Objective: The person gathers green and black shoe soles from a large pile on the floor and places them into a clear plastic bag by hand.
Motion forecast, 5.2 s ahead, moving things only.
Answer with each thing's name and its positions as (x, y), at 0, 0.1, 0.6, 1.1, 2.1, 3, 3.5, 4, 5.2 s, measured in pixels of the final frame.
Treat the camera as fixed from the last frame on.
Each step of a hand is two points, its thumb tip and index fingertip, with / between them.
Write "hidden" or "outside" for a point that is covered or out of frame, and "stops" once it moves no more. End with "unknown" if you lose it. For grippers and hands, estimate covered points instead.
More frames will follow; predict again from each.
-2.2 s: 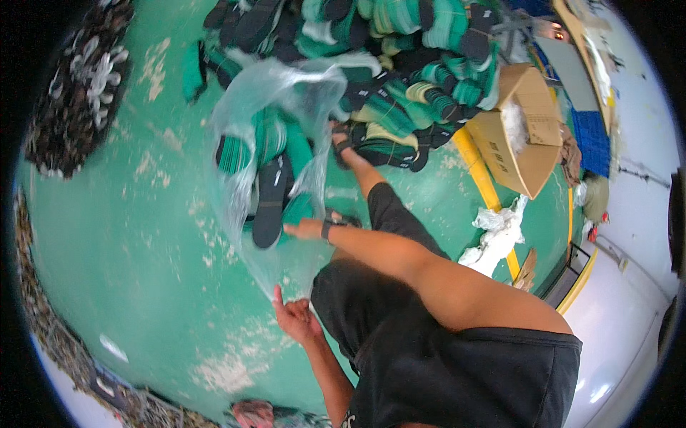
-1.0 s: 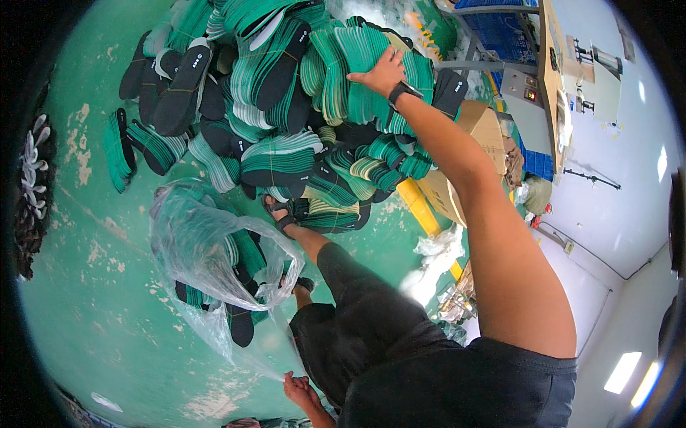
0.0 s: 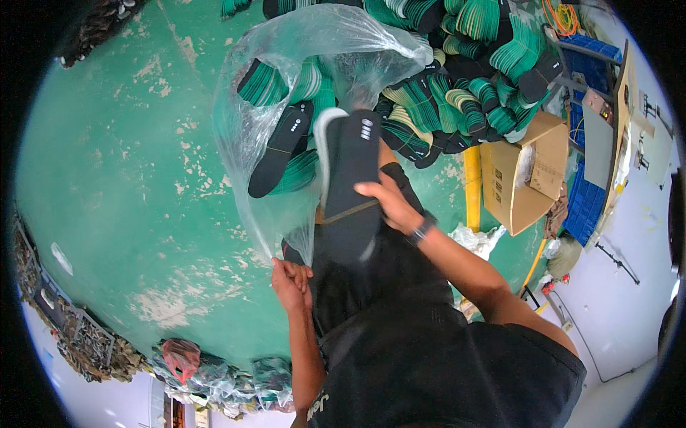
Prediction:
clear plastic bag: (300, 112) (294, 113) (303, 106) (327, 75) (300, 103) (296, 103) (298, 94) (305, 101) (285, 96)
black and pale green sole bundle: (348, 182) (324, 162) (335, 78) (335, 78) (335, 78) (335, 78) (335, 78) (335, 78) hidden
black, green and yellow sole bundle: (480, 19) (480, 19) (480, 19) (480, 19) (478, 21) (476, 12) (480, 29) (377, 158) (341, 75)
left hand: (271, 261)/(291, 271) (268, 263)/(293, 262) (258, 267)/(279, 264) (253, 267)/(270, 268) (274, 264)/(298, 265) (272, 258)/(287, 269) (283, 254)/(300, 261) (280, 253)/(295, 235) (261, 253)/(271, 259)
right hand: (362, 185)/(354, 174) (331, 163)/(327, 149) (376, 95)/(431, 65) (415, 32)/(414, 38) (485, 19)/(499, 17) (479, 11)/(512, 10) (480, 4)/(499, 10) (394, 150)/(384, 134) (516, 53)/(534, 58)

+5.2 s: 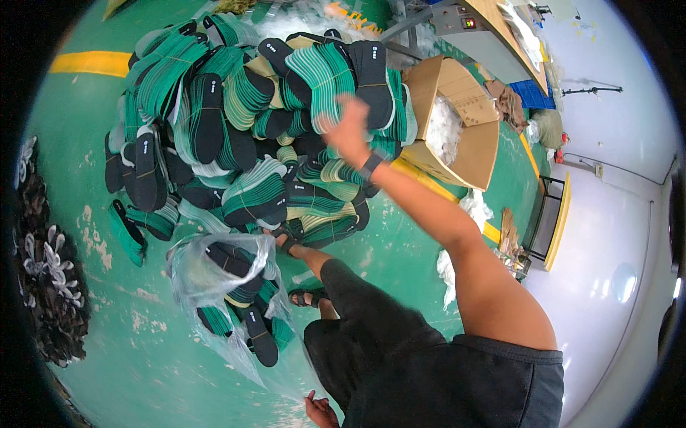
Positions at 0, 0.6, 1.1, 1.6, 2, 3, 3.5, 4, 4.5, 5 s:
clear plastic bag: (230, 300) (233, 295) (244, 309) (245, 328) (237, 305) (243, 303) (250, 326) (239, 302) (231, 297) (231, 292)
thick green and black sole bundle: (348, 83) (342, 90) (333, 249) (250, 304) (234, 308) stops
black and green sole bundle: (305, 59) (305, 59) (305, 59) (305, 59) (305, 59) (332, 237) (268, 359) stops
green, grey and black sole bundle: hidden hidden (391, 111) (391, 111) (391, 111) (391, 111) (391, 111) (391, 111) (375, 100) (371, 105)
left hand: (302, 398)/(311, 394) (302, 398)/(309, 395) (307, 402)/(307, 388) (306, 409)/(303, 394) (310, 401)/(310, 394) (310, 403)/(321, 397) (306, 403)/(314, 398) (307, 396)/(314, 400) (297, 396)/(306, 395) (289, 387)/(294, 398)
right hand: (320, 121)/(341, 99) (363, 88)/(389, 85) (341, 285)/(333, 260) (260, 321)/(261, 305) (335, 183)/(356, 163) (348, 243)/(345, 227) (249, 366)/(244, 339) (355, 180)/(376, 160) (384, 105)/(405, 106) (376, 103)/(412, 89)

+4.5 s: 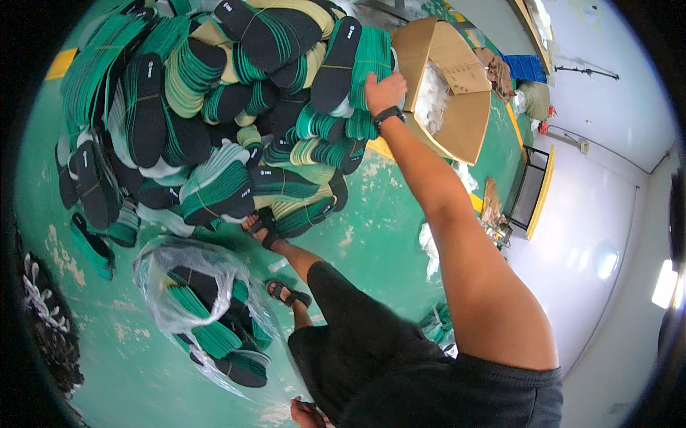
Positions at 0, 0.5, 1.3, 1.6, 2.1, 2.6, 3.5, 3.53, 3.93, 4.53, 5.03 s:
clear plastic bag: (204, 305) (202, 303) (221, 328) (230, 358) (238, 373) (268, 405) (246, 314) (244, 309) (249, 312) (246, 305) (265, 324)
green, grey and black sole bundle: (354, 66) (348, 71) (297, 274) (257, 304) (270, 331) stops
green sole bundle with black top: hidden hidden (339, 80) (339, 80) (339, 80) (339, 80) (339, 80) (339, 80) (332, 61) (328, 59) (353, 238)
left hand: (289, 401)/(297, 399) (280, 399)/(287, 410) (306, 400)/(314, 392) (306, 404)/(317, 401) (313, 406)/(315, 395) outside (328, 413)/(326, 409) (327, 411)/(324, 407) (342, 398)/(335, 396) (335, 390)/(335, 388) (325, 401)/(326, 393)
right hand: (365, 73)/(391, 74) (355, 69)/(399, 54) (308, 324)/(299, 307) (269, 344)/(267, 323) (227, 332)/(237, 315) outside/(267, 411) (367, 169)/(381, 151) (363, 152)/(377, 135) (335, 72)/(346, 88) (319, 65)/(347, 69) (382, 262)/(367, 216)

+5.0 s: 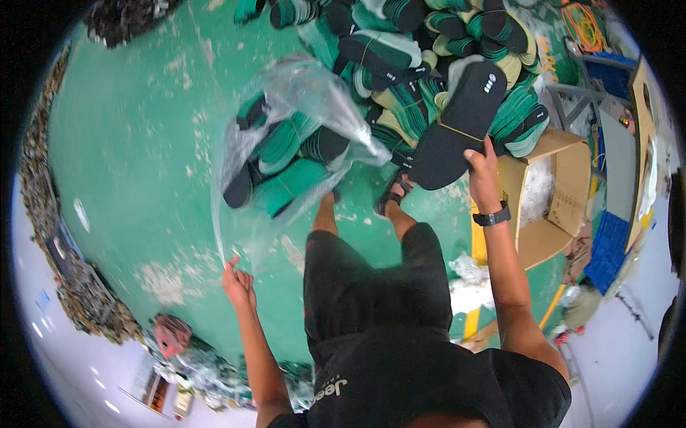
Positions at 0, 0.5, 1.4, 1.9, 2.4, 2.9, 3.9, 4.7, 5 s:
clear plastic bag: (292, 144) (275, 157) (261, 166) (267, 159) (273, 157) (283, 154) (290, 159) (284, 153) (284, 156)
green sole bundle with black top: (459, 123) (273, 212) (262, 216) (268, 208) (279, 208) stops
banded green and black sole bundle: (517, 116) (517, 116) (517, 116) (517, 116) (517, 116) (517, 116) (362, 217) (359, 170) (359, 170)
left hand: (226, 267)/(237, 263) (224, 269)/(231, 254) (224, 268)/(233, 255) (217, 270)/(229, 274) (223, 271)/(234, 273) (228, 265)/(234, 266) (219, 263)/(236, 260) (214, 267)/(227, 268) (212, 270)/(224, 271)
right hand: (466, 152)/(476, 129) (308, 228)/(277, 196) (258, 231)/(248, 201) (283, 215)/(254, 191) (309, 159)/(324, 161) (494, 127)/(519, 135) (392, 248)/(398, 181) (375, 149)/(401, 118) (379, 167)/(397, 142)

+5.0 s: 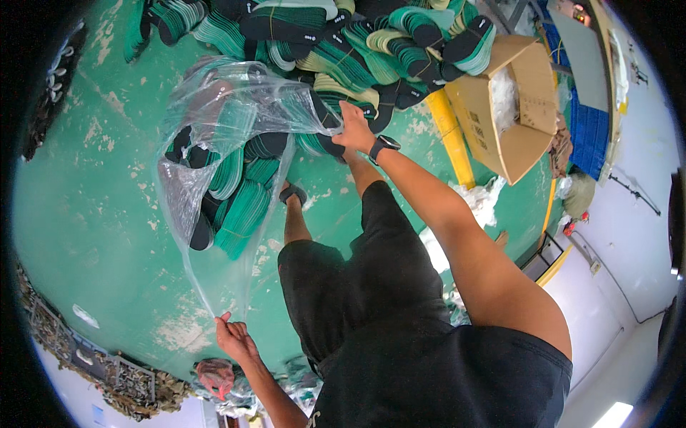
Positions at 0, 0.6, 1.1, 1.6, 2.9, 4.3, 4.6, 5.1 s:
clear plastic bag: (230, 166) (232, 174) (223, 189) (261, 180) (274, 167) (256, 175) stops
black and mint sole bundle: (471, 45) (471, 45) (471, 45) (471, 45) (467, 50) (242, 202) (262, 230) (227, 196)
left hand: (216, 320)/(227, 315) (217, 316)/(228, 311) (224, 327)/(232, 335) (200, 317)/(210, 324) (216, 289)/(185, 283) (188, 174)/(186, 183) (175, 177)/(175, 179) (185, 187)/(185, 187)
right hand: (334, 135)/(343, 101) (319, 159)/(329, 160) (278, 202)/(289, 200) (342, 115)/(342, 115) (472, 46)/(477, 51) (256, 229)/(261, 186) (271, 240)/(276, 217) (248, 213)/(257, 189)

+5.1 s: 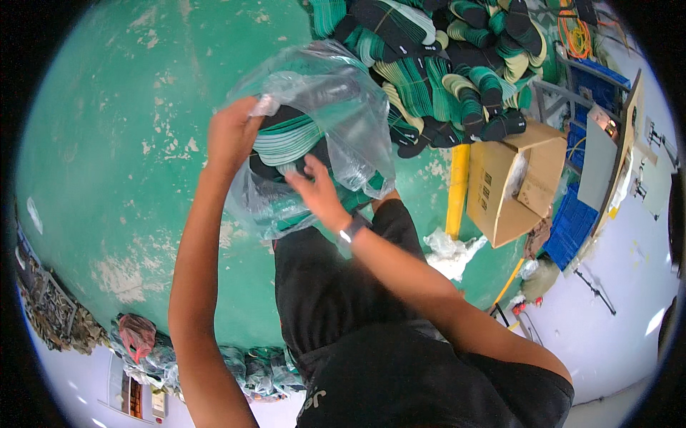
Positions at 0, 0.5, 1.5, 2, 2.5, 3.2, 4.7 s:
clear plastic bag: (311, 139) (305, 144) (321, 148) (318, 146) (310, 152) (327, 136) (282, 95)
black and mint sole bundle: (289, 144) (309, 125) (309, 125) (309, 125) (309, 125) (309, 125) hidden
bright green sole bundle: (486, 86) (486, 86) (486, 86) (486, 86) (486, 86) (486, 86) (282, 216)
left hand: (262, 109)/(258, 109) (252, 144)/(234, 133) (316, 202)/(307, 190) (324, 218)/(316, 215) (263, 262)/(262, 261) (165, 274)/(180, 280) (199, 287)/(205, 273)
right hand: (298, 173)/(311, 155) (355, 200)/(363, 192) (418, 193)/(407, 211) (416, 200)/(407, 217) (398, 169)/(395, 192) (472, 153)/(458, 165) (382, 228)/(343, 127)

